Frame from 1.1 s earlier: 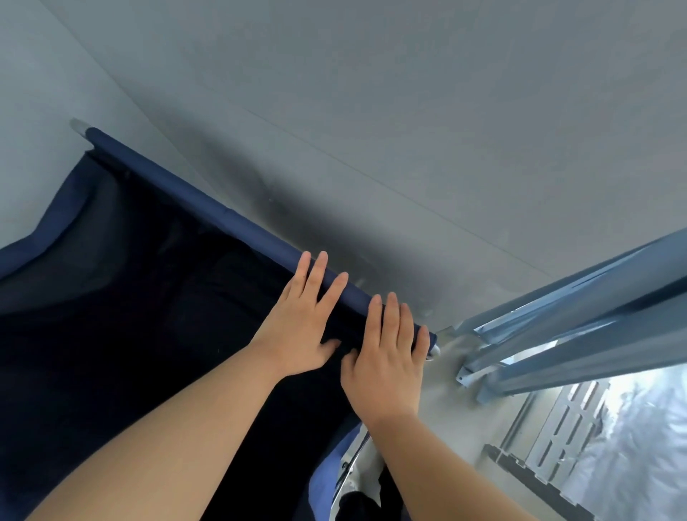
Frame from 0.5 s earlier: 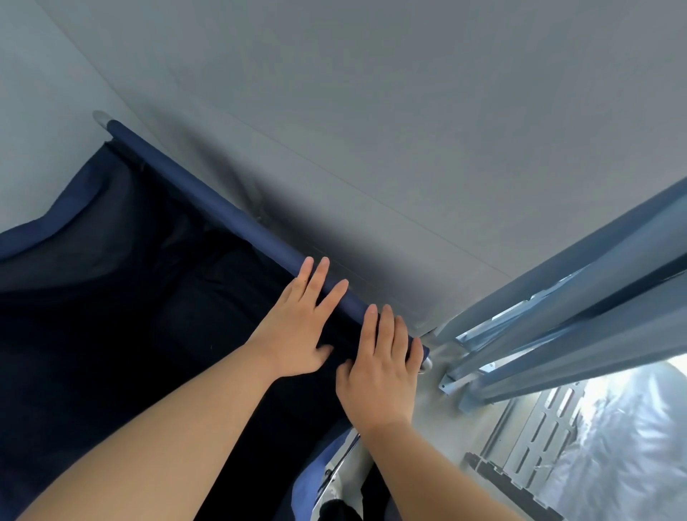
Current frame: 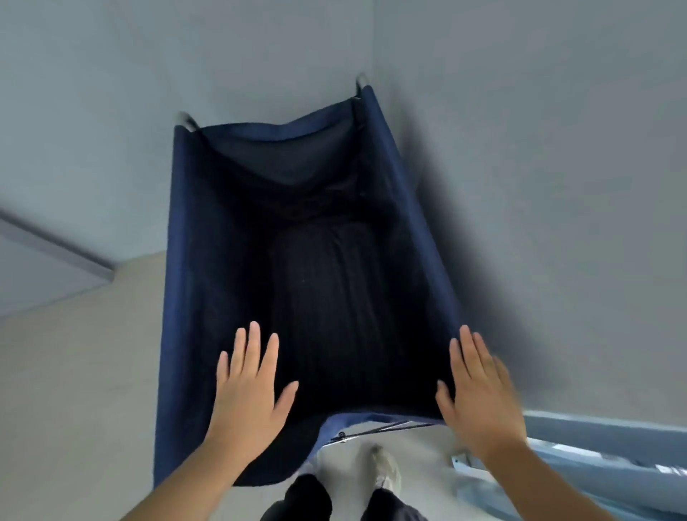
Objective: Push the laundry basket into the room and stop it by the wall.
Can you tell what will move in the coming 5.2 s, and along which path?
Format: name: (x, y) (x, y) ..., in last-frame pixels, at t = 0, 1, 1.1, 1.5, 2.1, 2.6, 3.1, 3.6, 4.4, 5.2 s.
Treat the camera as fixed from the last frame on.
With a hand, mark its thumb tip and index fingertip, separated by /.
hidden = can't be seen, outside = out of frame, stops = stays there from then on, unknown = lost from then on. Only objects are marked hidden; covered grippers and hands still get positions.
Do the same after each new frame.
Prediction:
navy fabric laundry cart: (306, 279) (284, 264) (285, 262) (293, 264) (298, 243) (298, 240) (297, 251) (291, 301) (289, 296) (288, 292)
left hand: (290, 382)/(268, 338) (181, 412)/(162, 384) (185, 409)/(162, 384) (290, 355)/(269, 320) (418, 316)/(460, 286) (408, 319)/(440, 283) (206, 372)/(178, 339) (200, 393)/(167, 368) (196, 394)/(171, 367) (188, 400)/(174, 370)
right hand: (445, 385)/(460, 349) (436, 334)/(440, 305) (433, 336)/(439, 304) (431, 348)/(445, 311) (406, 354)/(452, 324) (424, 350)/(456, 319) (439, 336)/(450, 301) (426, 341)/(442, 304) stops

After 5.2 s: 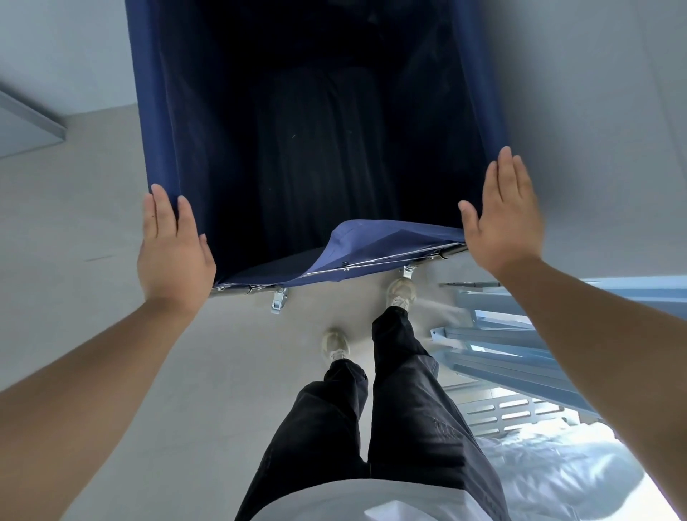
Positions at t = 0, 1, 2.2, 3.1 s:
navy fabric laundry cart: (320, 118) (321, 103) stops

